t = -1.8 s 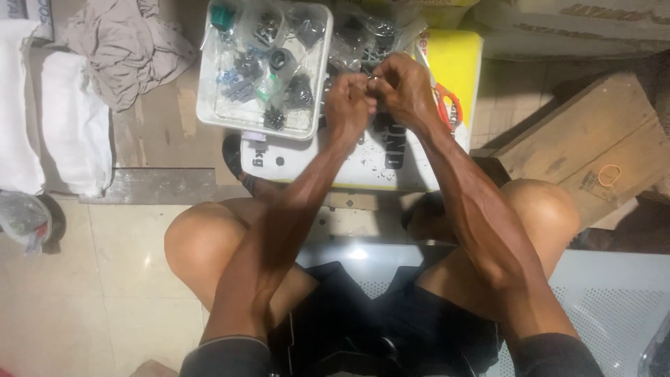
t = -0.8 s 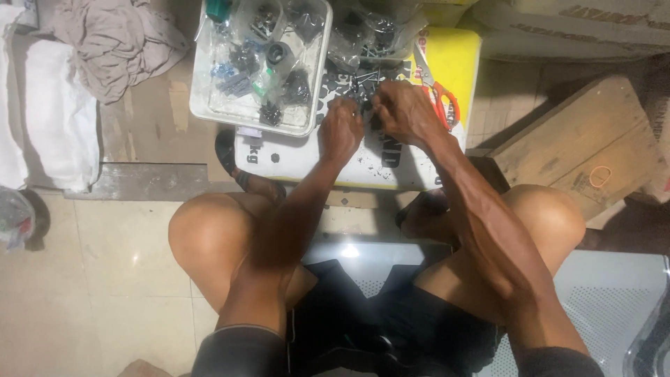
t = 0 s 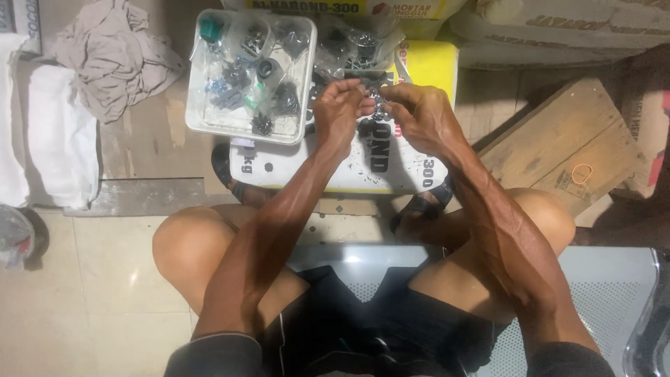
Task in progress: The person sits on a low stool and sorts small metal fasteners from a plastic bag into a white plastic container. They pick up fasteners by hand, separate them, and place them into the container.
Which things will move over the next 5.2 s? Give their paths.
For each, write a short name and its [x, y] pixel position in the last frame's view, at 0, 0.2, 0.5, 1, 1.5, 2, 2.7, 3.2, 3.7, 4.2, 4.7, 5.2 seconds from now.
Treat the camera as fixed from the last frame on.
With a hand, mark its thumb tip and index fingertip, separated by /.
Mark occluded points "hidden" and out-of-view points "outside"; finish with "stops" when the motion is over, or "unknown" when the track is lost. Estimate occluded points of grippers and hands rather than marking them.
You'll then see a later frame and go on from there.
small metal screw: [374, 94] [372, 95] [372, 95] [363, 82] hidden hidden hidden hidden hidden hidden hidden hidden
small metal screw: hidden hidden hidden hidden hidden hidden [389, 119] [362, 103] [361, 104] [358, 92] [364, 93] hidden
left hand: [360, 92]/[359, 83] [362, 92]/[360, 85] [364, 93]/[365, 86] [359, 83]/[364, 83] [358, 136]/[358, 129] [360, 136]/[362, 136] [361, 116]/[364, 114] [349, 101]/[347, 90] [351, 102]/[356, 94] [352, 97]/[355, 88] [362, 99]/[363, 95] [356, 142]/[353, 137]
right hand: [392, 105]/[380, 90] [391, 103]/[377, 91] [389, 102]/[377, 92] [368, 83]/[370, 85] [367, 93]/[363, 99] [391, 122]/[387, 114] [398, 120]/[391, 116] [376, 122]/[368, 107] [371, 113]/[363, 103] [366, 98]/[358, 91] [361, 96]/[366, 95] [369, 116]/[362, 107]

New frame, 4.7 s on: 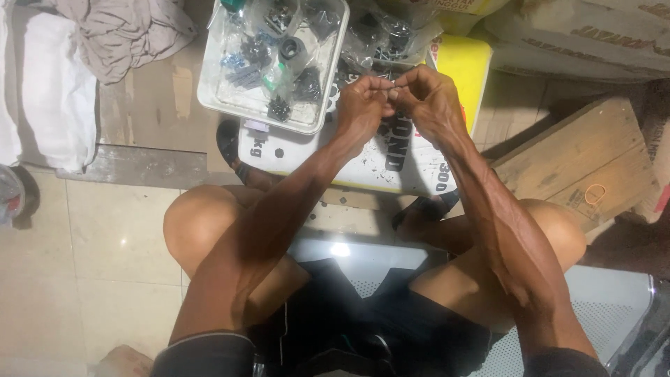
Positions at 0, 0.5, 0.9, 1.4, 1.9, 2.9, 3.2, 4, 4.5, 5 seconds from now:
small metal screw: hidden hidden hidden [426, 111] [416, 106] [400, 89] [401, 92] hidden hidden hidden
left hand: [389, 94]/[392, 89] [376, 137]/[372, 131] [380, 134]/[383, 127] [373, 125]/[377, 124] [403, 106]/[401, 100] [388, 82]/[391, 74] [395, 82]/[399, 83] [363, 120]/[366, 109] [374, 128]/[375, 116] [394, 129]/[397, 126]
right hand: [391, 92]/[397, 91] [391, 110]/[385, 100] [398, 118]/[400, 113] [434, 113]/[430, 112] [423, 113]/[419, 95] [410, 108]/[403, 89] [408, 108]/[404, 95] [386, 106]/[385, 100] [437, 107]/[433, 101] [422, 117]/[425, 113]

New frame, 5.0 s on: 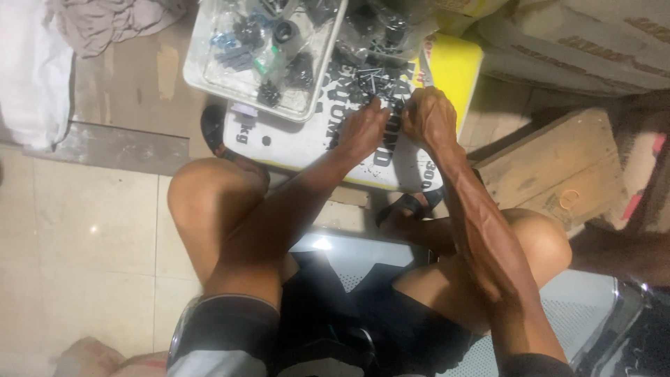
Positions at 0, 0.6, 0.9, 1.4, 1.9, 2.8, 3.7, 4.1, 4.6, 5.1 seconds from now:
small metal screw: hidden [405, 102] [411, 101] [402, 75] [385, 88] hidden hidden hidden hidden hidden
small metal screw: hidden hidden hidden hidden hidden hidden [403, 106] [401, 104] [404, 102] [403, 63]
left hand: [381, 121]/[384, 119] [395, 96]/[399, 91] [405, 102]/[405, 105] [391, 68]/[396, 76] [379, 92]/[394, 84] [372, 113]/[371, 118] [389, 90]/[394, 90] [391, 86]/[396, 83] [396, 92]/[402, 92] [392, 59]/[398, 66]
right hand: [409, 112]/[412, 109] [416, 108]/[412, 111] [420, 103]/[412, 109] [402, 92]/[405, 62] [391, 94]/[385, 90] [416, 108]/[417, 104] [413, 111]/[410, 116] [416, 101]/[411, 108] [415, 100]/[409, 107] [408, 69]/[413, 49]

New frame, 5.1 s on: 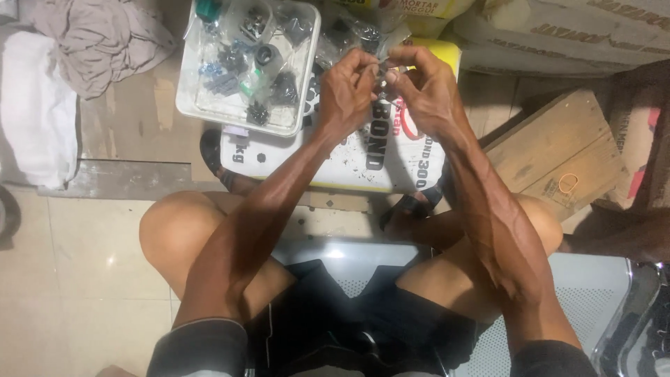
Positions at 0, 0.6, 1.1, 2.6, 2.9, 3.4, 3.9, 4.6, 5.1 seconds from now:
small metal screw: [382, 70] [371, 86] hidden hidden hidden hidden hidden hidden hidden
left hand: [373, 67]/[379, 73] [337, 136]/[343, 131] [335, 129]/[335, 123] [375, 85]/[379, 78] [376, 105]/[384, 106] [360, 82]/[369, 80] [344, 143]/[346, 135] [332, 136]/[331, 127] [336, 111]/[338, 95]
right hand: [387, 75]/[389, 56] [375, 82]/[368, 85] [403, 110]/[399, 102] [395, 94]/[388, 101] [389, 106]/[384, 107] [372, 94]/[373, 83] [366, 90]/[369, 84] [397, 109]/[395, 103] [405, 100]/[399, 108]

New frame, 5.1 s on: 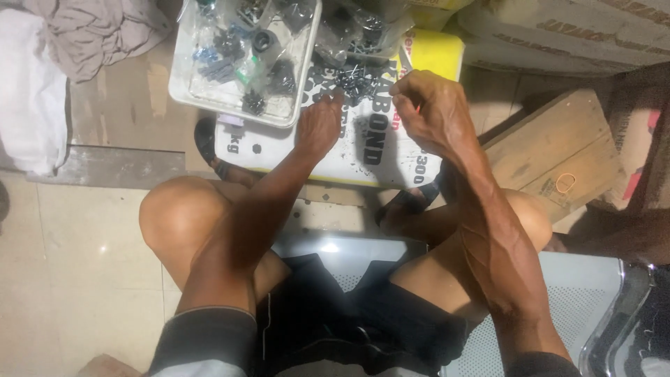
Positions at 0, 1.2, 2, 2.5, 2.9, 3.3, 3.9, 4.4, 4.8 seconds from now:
small metal screw: [394, 95] [371, 90] hidden hidden hidden hidden hidden hidden hidden
small metal screw: hidden hidden hidden hidden hidden [382, 105] [387, 87] [375, 92] [373, 85]
left hand: [333, 103]/[336, 87] [360, 86]/[363, 79] [341, 118]/[339, 101] [332, 122]/[330, 107] [328, 133]/[325, 121] [328, 132]/[318, 113] [358, 93]/[360, 91] [363, 84]/[370, 78] [367, 83]/[373, 86]
right hand: [405, 93]/[398, 102] [383, 101]/[373, 89] [353, 101]/[353, 96] [382, 105]/[379, 98] [387, 106]/[387, 99] [389, 108]/[382, 110] [392, 97]/[386, 83] [391, 96]/[380, 90] [380, 89]/[373, 89]

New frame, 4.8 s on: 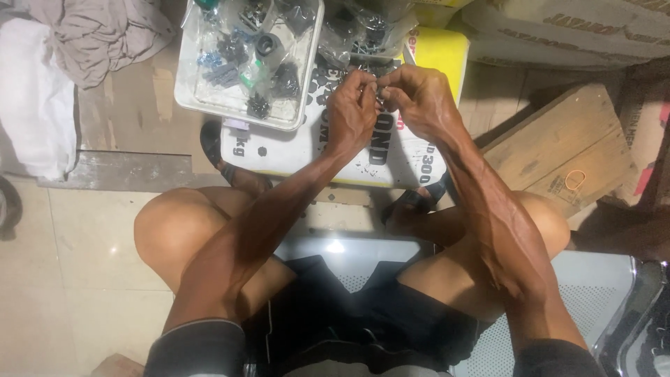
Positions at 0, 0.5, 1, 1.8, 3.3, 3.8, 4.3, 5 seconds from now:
small metal screw: [378, 86] [390, 78] hidden hidden hidden hidden hidden hidden
small metal screw: hidden hidden hidden hidden hidden hidden [405, 72] [386, 90]
left hand: [372, 84]/[377, 86] [380, 77]/[390, 76] [356, 118]/[352, 107] [391, 81]/[391, 91] [360, 81]/[360, 90] [366, 80]/[368, 85] [389, 81]/[395, 89] [375, 101]/[364, 116]
right hand: [385, 90]/[378, 90] [395, 80]/[399, 77] [391, 90]/[387, 86] [420, 79]/[419, 72] [390, 94]/[386, 105] [398, 94]/[397, 104] [415, 66]/[414, 54] [389, 97]/[384, 95]

